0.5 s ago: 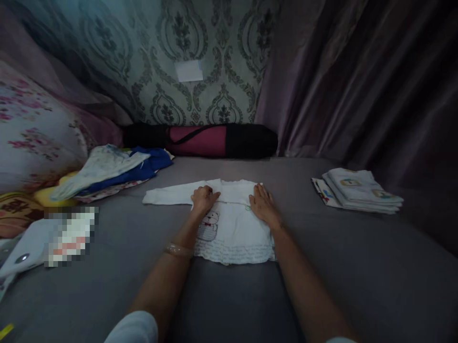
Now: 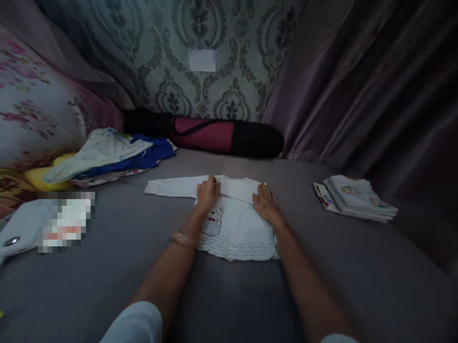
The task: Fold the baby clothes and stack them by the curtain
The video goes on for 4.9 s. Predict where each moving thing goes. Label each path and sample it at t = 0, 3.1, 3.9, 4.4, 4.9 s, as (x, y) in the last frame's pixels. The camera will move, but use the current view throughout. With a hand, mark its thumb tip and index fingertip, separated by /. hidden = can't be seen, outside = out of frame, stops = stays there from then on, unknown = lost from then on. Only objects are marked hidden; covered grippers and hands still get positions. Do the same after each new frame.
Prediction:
white baby shirt with bear print: (236, 217) (227, 216) (217, 218) (224, 219) (228, 218)
left hand: (218, 184)/(216, 182) (156, 182)/(154, 178) (179, 162)/(179, 162) (197, 171)/(203, 170) (209, 193)/(210, 181)
right hand: (255, 195)/(259, 186) (202, 187)/(209, 178) (225, 170)/(217, 172) (239, 176)/(232, 178) (238, 185)/(240, 183)

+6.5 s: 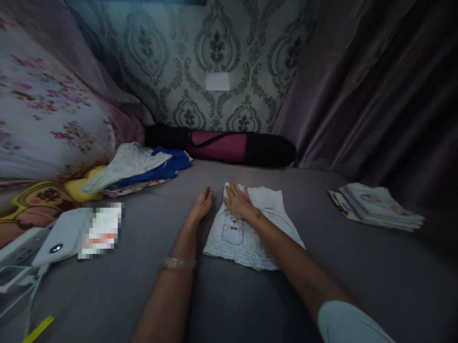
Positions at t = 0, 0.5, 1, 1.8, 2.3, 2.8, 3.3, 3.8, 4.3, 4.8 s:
white baby shirt with bear print: (252, 227) (252, 227) (252, 227) (252, 227) (252, 227) (252, 227) (258, 229) (259, 230) (259, 229) (262, 216)
right hand: (225, 197)/(227, 187) (218, 195)/(221, 187) (228, 195)/(230, 187) (253, 194)/(255, 188) (267, 197)/(270, 192) (300, 237)/(301, 248) (302, 256)/(299, 241) (315, 269)/(298, 254) (308, 261)/(288, 246) (304, 232)/(289, 228)

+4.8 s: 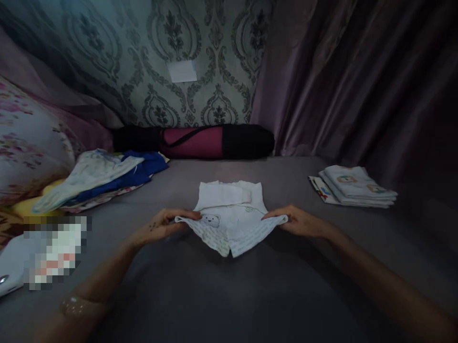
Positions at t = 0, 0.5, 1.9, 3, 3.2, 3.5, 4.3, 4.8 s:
white baby shirt with bear print: (230, 213) (231, 195) stops
left hand: (188, 223)/(197, 219) (206, 181)/(202, 180) (223, 195)/(222, 185) (198, 200)/(199, 191) (197, 202)/(199, 192) (197, 201)/(198, 192) stops
right hand: (275, 225)/(261, 222) (258, 185)/(259, 189) (234, 195)/(232, 185) (247, 193)/(249, 185) (248, 193)/(250, 184) (235, 189)/(236, 181) (218, 194)/(220, 185) (207, 195)/(210, 185)

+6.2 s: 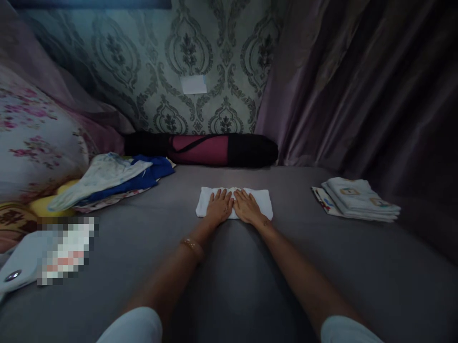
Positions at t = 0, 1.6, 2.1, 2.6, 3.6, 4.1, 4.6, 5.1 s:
white baby shirt with bear print: (234, 203) (234, 205) (239, 220) (243, 244) (220, 232) (214, 237) (211, 237) (213, 233)
left hand: (232, 201)/(231, 194) (209, 203)/(202, 206) (208, 213)/(202, 208) (227, 234)/(229, 221) (243, 245)/(244, 222) (203, 232)/(206, 224) unknown
right hand: (235, 202)/(234, 193) (258, 204)/(264, 202) (266, 219)/(267, 215) unknown

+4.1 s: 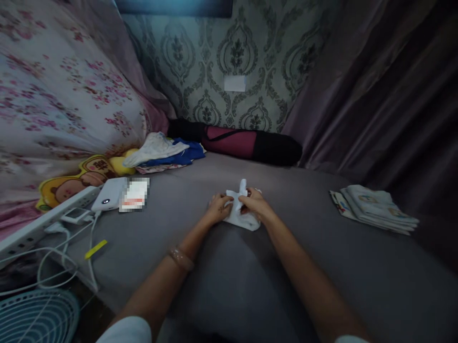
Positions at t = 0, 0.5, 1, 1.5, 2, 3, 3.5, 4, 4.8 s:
white baby shirt with bear print: (240, 208) (238, 208) (238, 206) (238, 206) (238, 206) (237, 208) (240, 208) (243, 190) (249, 195)
right hand: (239, 199)/(240, 192) (242, 189)/(238, 190) (236, 204)/(240, 194) (233, 200)/(237, 191) (228, 202)/(233, 192) (241, 197)/(236, 191) (248, 199)/(243, 196) (253, 183)/(246, 186) (258, 187)/(256, 188)

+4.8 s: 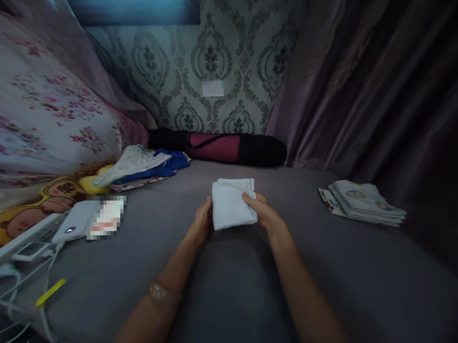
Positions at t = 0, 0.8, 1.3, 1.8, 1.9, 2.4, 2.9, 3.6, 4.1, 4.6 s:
white baby shirt with bear print: (233, 203) (236, 213) (236, 213) (236, 213) (236, 213) (236, 213) (236, 213) (236, 213) (236, 213) (232, 216)
left hand: (213, 197)/(222, 200) (219, 208)/(220, 204) (222, 211)/(223, 204) (229, 216)/(230, 208) (229, 216)/(230, 207) (213, 205)/(217, 203) (205, 203)/(209, 202) (208, 205)/(212, 203) (219, 205)/(216, 210) (233, 212)/(224, 207)
right hand: (241, 195)/(239, 195) (253, 205)/(254, 212) (249, 207)/(249, 209) (253, 202)/(251, 201) (242, 199)/(241, 191) (233, 207)/(239, 199) (220, 202)/(223, 191) (229, 205)/(232, 195) (232, 210)/(236, 200) (243, 207)/(250, 197)

